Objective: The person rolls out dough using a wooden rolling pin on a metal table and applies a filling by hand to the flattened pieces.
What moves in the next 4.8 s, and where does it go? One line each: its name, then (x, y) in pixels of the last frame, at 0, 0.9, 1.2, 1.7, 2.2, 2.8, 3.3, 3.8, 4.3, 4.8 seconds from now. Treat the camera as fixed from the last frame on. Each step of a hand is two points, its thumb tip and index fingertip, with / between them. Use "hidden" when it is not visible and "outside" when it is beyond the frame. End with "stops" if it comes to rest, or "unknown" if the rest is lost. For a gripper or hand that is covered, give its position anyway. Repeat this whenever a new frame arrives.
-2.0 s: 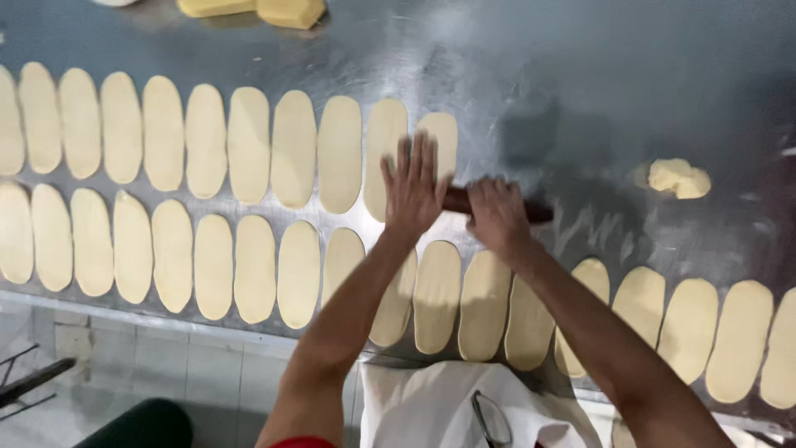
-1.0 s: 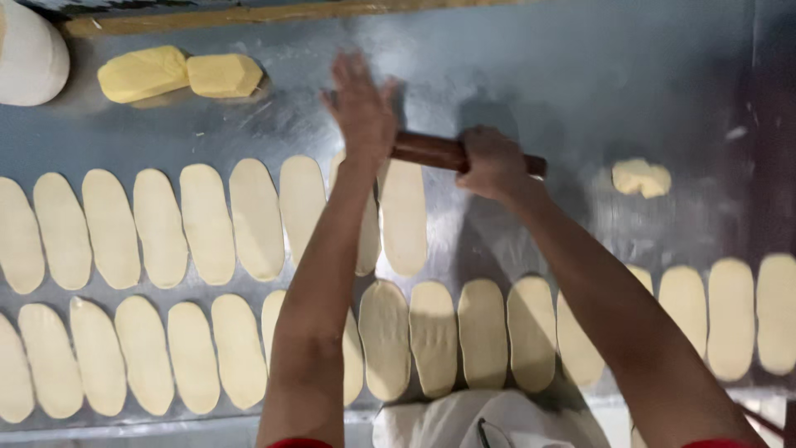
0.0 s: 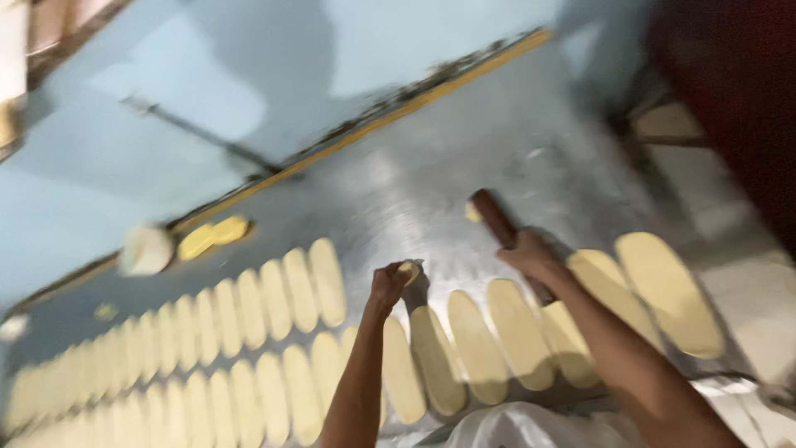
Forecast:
dark wooden rolling pin: (512, 246) (439, 301) (408, 299) (426, 272) (347, 253) (352, 245) (363, 289) (357, 225) (362, 275) (557, 282)
pale dough piece: (408, 270) (302, 284) (307, 264) (304, 259) (301, 253) stops
pale dough piece: (473, 210) (473, 210) (473, 210) (473, 210) (473, 210) (473, 210) (473, 210) (473, 210) (473, 210) (421, 198)
left hand: (412, 270)/(411, 263) (323, 282)/(317, 276) (326, 253)/(312, 247) (347, 243)/(319, 222) (310, 257)/(294, 234) (313, 219)/(291, 203) (329, 293)/(310, 274) (321, 189)/(299, 175) (323, 284)/(302, 265) (446, 218)/(425, 193)
right hand: (500, 255)/(516, 247) (428, 317)/(442, 294) (400, 315)/(413, 291) (423, 299)/(433, 277) (359, 271)/(349, 244) (358, 258)/(344, 237) (374, 302)/(362, 278) (358, 242)/(352, 212) (365, 286)/(359, 265) (535, 291)/(549, 271)

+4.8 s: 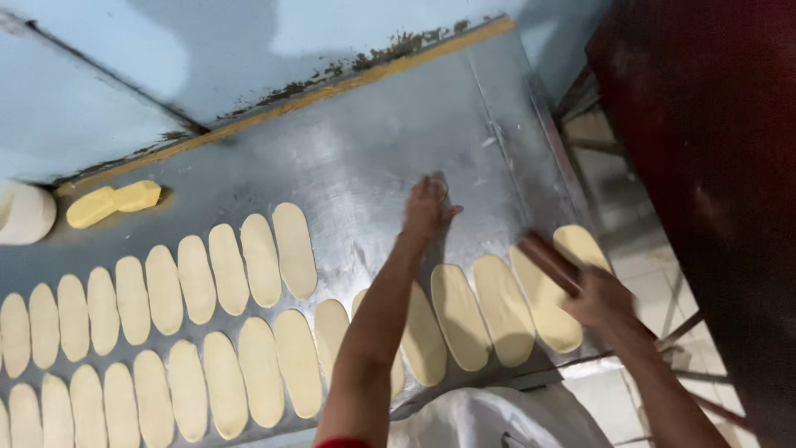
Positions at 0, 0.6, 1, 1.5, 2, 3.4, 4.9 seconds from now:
dark wooden rolling pin: (585, 289) (594, 294) (568, 326) (514, 301) (519, 281) (377, 257) (391, 213)
pale dough piece: (438, 189) (412, 229) (394, 257) (354, 241) hidden (336, 225) (336, 225)
left hand: (458, 210)/(436, 181) (385, 259)/(374, 237) (401, 260)/(381, 251) (364, 241)/(347, 233) (387, 221)/(348, 188) (340, 253)/(316, 230) (325, 328)/(295, 316)
right hand: (561, 297)/(574, 276) (590, 317)/(602, 292) (555, 349)/(569, 323) (507, 325)/(514, 297) (506, 302)/(518, 271) (381, 274)/(369, 247) (389, 232)/(386, 207)

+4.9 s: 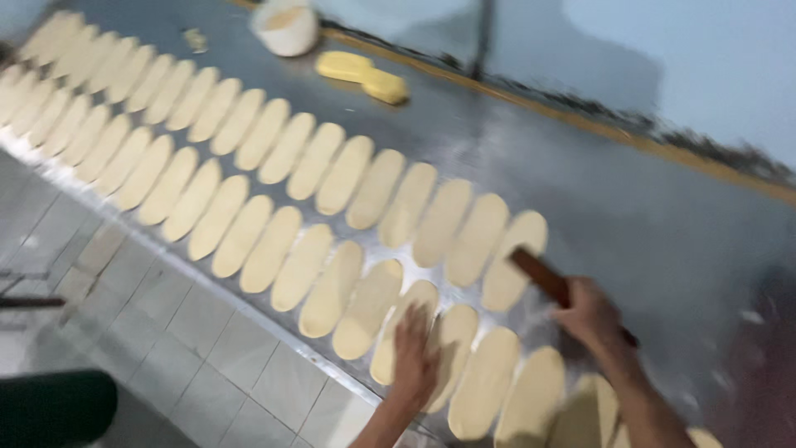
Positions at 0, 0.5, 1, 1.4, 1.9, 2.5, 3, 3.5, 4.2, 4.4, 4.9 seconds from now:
dark wooden rolling pin: (571, 296) hidden hidden hidden hidden hidden hidden hidden outside stops
left hand: (442, 348)/(426, 314) (336, 425)/(322, 409) outside outside outside outside outside outside outside outside outside

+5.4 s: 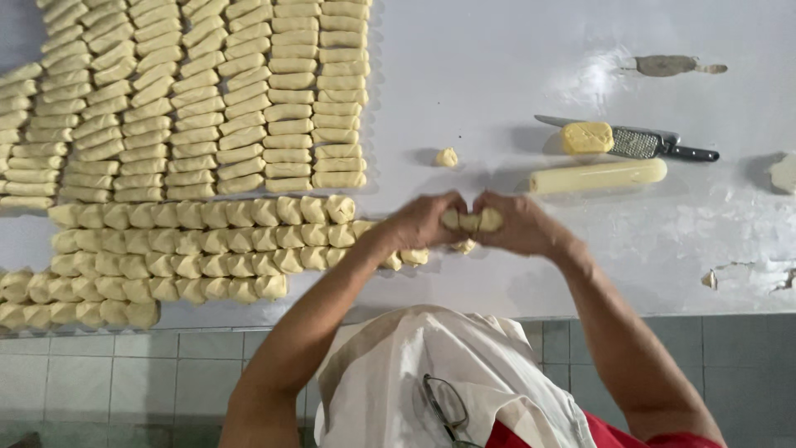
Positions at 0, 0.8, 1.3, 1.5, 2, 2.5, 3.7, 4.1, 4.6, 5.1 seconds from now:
bunch of dough lumps: (470, 221) (722, 423) outside outside outside hidden hidden hidden hidden hidden
left hand: (467, 242)/(462, 212) (681, 395)/(719, 389) outside outside outside unknown
right hand: (474, 238)/(478, 211) (679, 415)/(721, 403) outside outside outside unknown

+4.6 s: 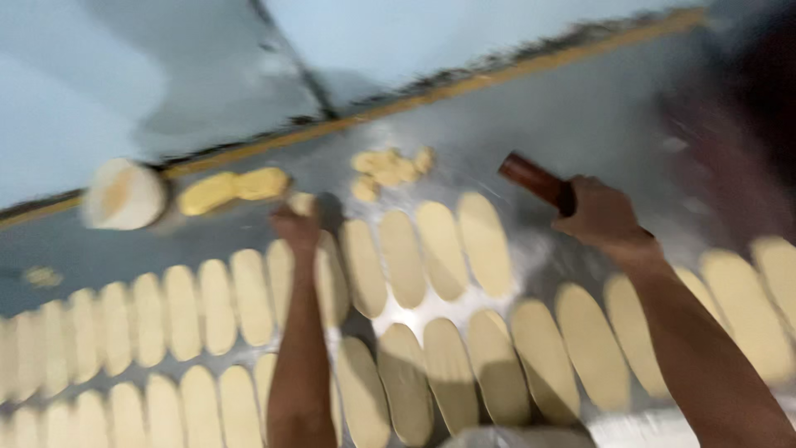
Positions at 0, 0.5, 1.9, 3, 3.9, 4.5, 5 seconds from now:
dark wooden rolling pin: (576, 202) (642, 358) (668, 307) (496, 202) (500, 213) (510, 226) (588, 226)
pale dough piece: (300, 205) (388, 265) hidden (468, 236) stops
left hand: (318, 191)/(287, 193) (348, 233)/(380, 245) (512, 209)/(475, 177) (454, 160)/(424, 139) (453, 200)/(437, 177) (462, 200)/(436, 176) (333, 256)/(311, 243)
right hand: (557, 223)/(568, 198) (631, 358)/(636, 347) (655, 322)/(648, 299) (498, 219)/(487, 187) (502, 219)/(490, 193) (513, 241)/(500, 214) (570, 243)/(580, 235)

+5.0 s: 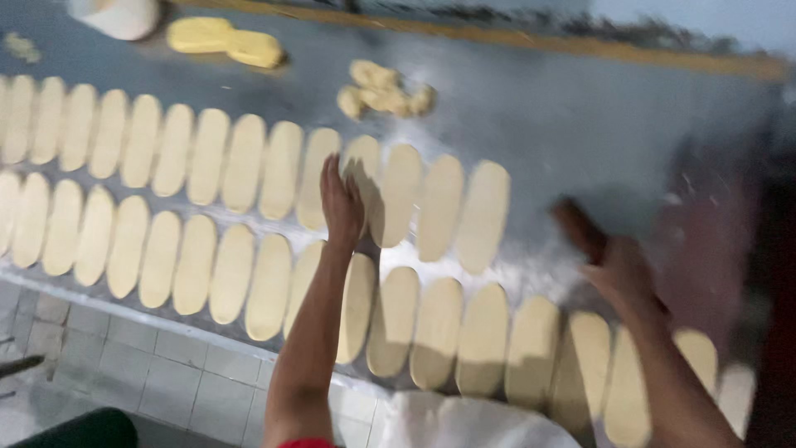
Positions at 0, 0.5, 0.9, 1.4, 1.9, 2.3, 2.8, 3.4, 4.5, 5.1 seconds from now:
dark wooden rolling pin: (609, 258) (625, 273) (625, 260) (631, 269) (626, 275) (620, 281) (562, 236) (567, 234) (565, 208) (611, 310)
pale dough piece: (351, 103) (356, 116) (447, 213) (520, 266) (522, 228) stops
left hand: (350, 181)/(335, 160) (370, 124)/(357, 112) (458, 222)/(463, 207) (509, 267)/(512, 253) (507, 184)/(471, 149) (538, 224)/(509, 179) (523, 214)/(514, 178) (526, 203)/(514, 164) (532, 152)/(514, 116) (415, 190)/(406, 171)
right hand: (582, 266)/(598, 262) (594, 280)/(622, 254) (594, 269)/(616, 256) (604, 283)/(630, 258) (600, 284)/(629, 259) (599, 283)/(616, 271) (543, 246)/(551, 211) (547, 257)/(551, 223) (549, 223)/(556, 190) (588, 321)/(597, 294)

